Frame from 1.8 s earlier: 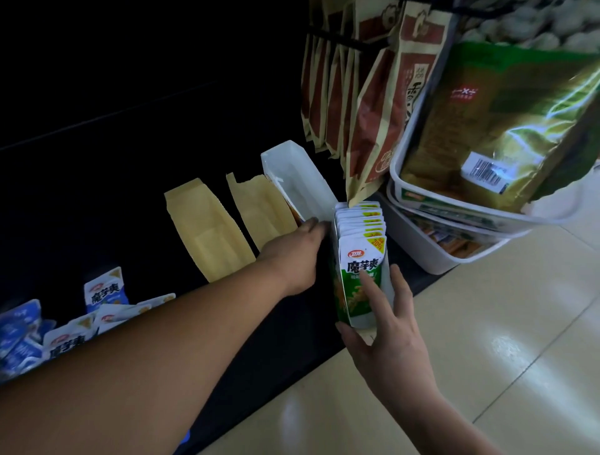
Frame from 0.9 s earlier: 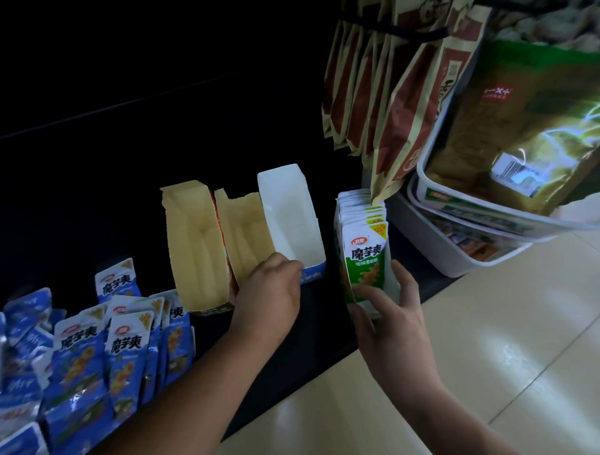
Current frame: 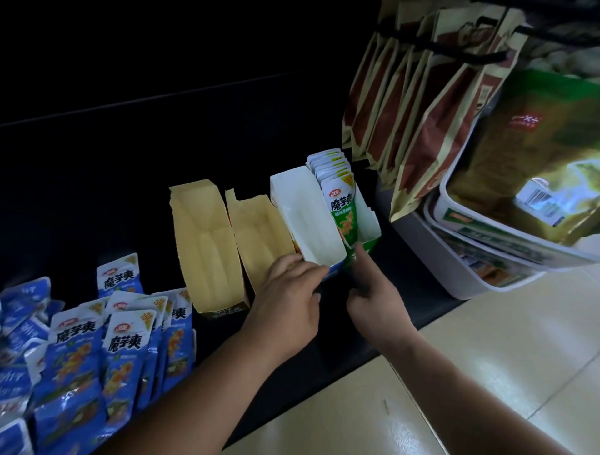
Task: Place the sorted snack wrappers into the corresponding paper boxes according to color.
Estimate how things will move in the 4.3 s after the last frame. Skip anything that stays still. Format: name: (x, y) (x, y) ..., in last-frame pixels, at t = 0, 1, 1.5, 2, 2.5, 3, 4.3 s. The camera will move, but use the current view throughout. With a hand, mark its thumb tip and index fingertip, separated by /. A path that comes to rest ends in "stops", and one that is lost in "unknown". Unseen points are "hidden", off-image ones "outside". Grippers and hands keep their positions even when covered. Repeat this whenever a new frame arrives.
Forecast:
green snack box filled with green packets: (345, 206) (334, 198) stops
blue snack box with white interior: (307, 219) (334, 307) (297, 340) (308, 319) (299, 320) (293, 318) (293, 318)
bunch of blue konjac snack packets: (98, 366) (98, 366) (98, 366) (98, 366) (98, 366) outside (4, 415)
left hand: (311, 296)/(324, 269) (293, 324)/(304, 295) (230, 334)/(225, 303) (281, 356)/(272, 322) (235, 384)/(237, 354) (104, 411)/(97, 379) (119, 393)/(86, 374)
right hand: (357, 302)/(350, 243) (365, 339)/(356, 345) (337, 360)/(332, 379) (340, 352)/(332, 357) (284, 376)/(283, 349) (167, 416)/(174, 357) (138, 394)/(140, 382)

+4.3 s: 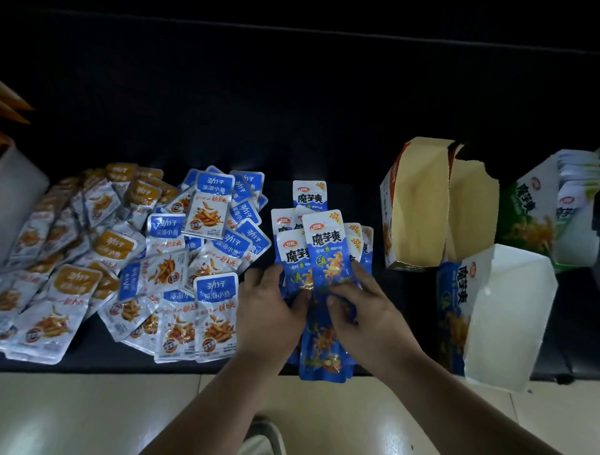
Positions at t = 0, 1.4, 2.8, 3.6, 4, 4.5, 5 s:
blue snack box with white interior: (495, 314) (495, 314) (495, 314) (495, 314) (495, 314) (495, 314) (501, 328)
bunch of blue konjac snack packets: (322, 281) (336, 264) (342, 266) outside outside (599, 326) (532, 311)
left hand: (305, 292)/(283, 265) (334, 265)/(334, 244) (346, 277)/(329, 226) outside (578, 322)/(599, 252) (500, 324)/(525, 264) (460, 328)/(491, 272)
right hand: (331, 302)/(326, 292) (361, 276)/(350, 237) (356, 221)/(358, 192) (588, 343)/outside (578, 321)/outside (536, 333)/(579, 311) (510, 318)/(541, 289)

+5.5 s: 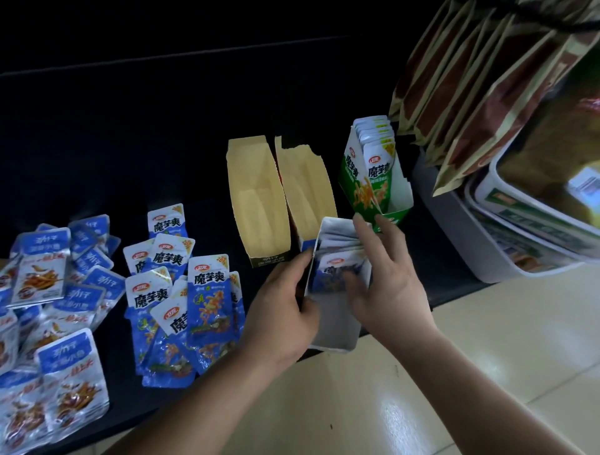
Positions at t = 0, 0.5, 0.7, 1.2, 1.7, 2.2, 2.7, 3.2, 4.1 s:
blue snack box with white interior: (337, 286) (337, 284) (339, 282) (347, 282) (347, 282) (348, 282) (347, 282) (347, 279) (350, 270)
bunch of blue konjac snack packets: (337, 265) (339, 258) (343, 259) (345, 257) (347, 268) (348, 257) (345, 273) (345, 258) (342, 256)
left hand: (307, 299)/(319, 244) (318, 250)/(318, 227) (323, 245)/(324, 230) (320, 256)/(317, 257) (316, 291)/(309, 274) (343, 240)/(338, 226) (337, 244)/(328, 226) (321, 272)/(324, 265) (264, 306)/(266, 292)
right hand: (348, 274)/(360, 217) (348, 261)/(356, 239) (351, 272)/(354, 240) (353, 256)/(358, 254) (356, 272)/(364, 268) (354, 255)/(363, 260) (354, 275)/(365, 265) (340, 279)/(363, 266) (264, 297)/(271, 293)

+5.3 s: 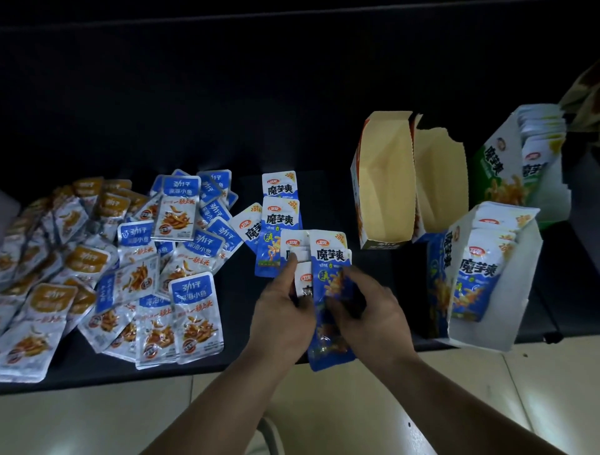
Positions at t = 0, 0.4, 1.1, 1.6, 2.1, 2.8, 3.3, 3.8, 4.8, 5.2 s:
bunch of blue konjac snack packets: (326, 291) (326, 284) (304, 284) (425, 241) (558, 236) (578, 262) outside (502, 285) (480, 279) (483, 281)
left hand: (310, 292)/(301, 252) (305, 276)/(320, 268) (311, 288)/(301, 251) (398, 278)/(393, 205) (516, 293)/(515, 272) (555, 306)/(552, 255) (549, 306)/(586, 244) (450, 297)/(467, 262) (444, 295)/(470, 258) (456, 291)/(458, 241)
right hand: (331, 302)/(343, 267) (333, 316)/(344, 265) (330, 288)/(341, 247) (414, 258)/(416, 228) (515, 284)/(542, 224) (538, 296)/outside (557, 299)/(583, 249) (485, 305)/(505, 271) (463, 298)/(514, 270) (468, 303)/(501, 289)

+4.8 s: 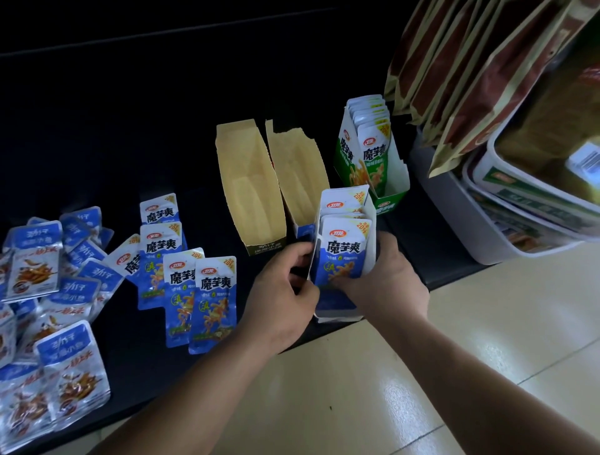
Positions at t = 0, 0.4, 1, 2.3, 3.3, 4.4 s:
bunch of blue konjac snack packets: (175, 273) (175, 273) (175, 273) (175, 273) (150, 272) (167, 303)
left hand: (308, 281)/(320, 243) (316, 276)/(308, 230) (341, 244)/(345, 223) (319, 250)/(319, 217) (191, 281)/(173, 232) (172, 298)/(149, 267)
right hand: (334, 279)/(371, 243) (333, 283)/(360, 263) (365, 242)/(366, 237) (335, 263)/(360, 248) (186, 333)/(203, 285) (195, 352)/(210, 283)

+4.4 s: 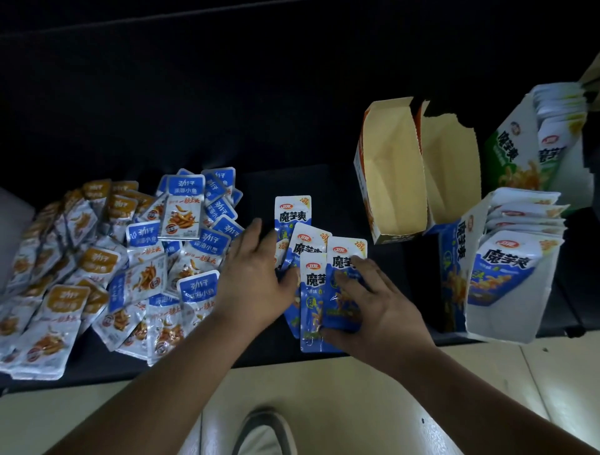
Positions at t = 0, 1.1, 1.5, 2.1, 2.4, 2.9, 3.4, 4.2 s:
bunch of blue konjac snack packets: (316, 277) (318, 276) (317, 282) (348, 274) (396, 226) (376, 254) (349, 262) (343, 255)
left hand: (294, 270)/(275, 235) (310, 260)/(308, 260) (318, 282)/(304, 275) (347, 287)/(345, 255) (384, 280)/(371, 241) (360, 284)/(343, 241) (340, 293)/(332, 262) (323, 270)/(330, 232)
right hand: (319, 328)/(334, 263) (323, 339)/(330, 266) (320, 335)/(330, 267) (348, 273)/(350, 237) (374, 245)/(370, 216) (360, 284)/(365, 248) (345, 291)/(345, 249) (348, 270)/(356, 217)

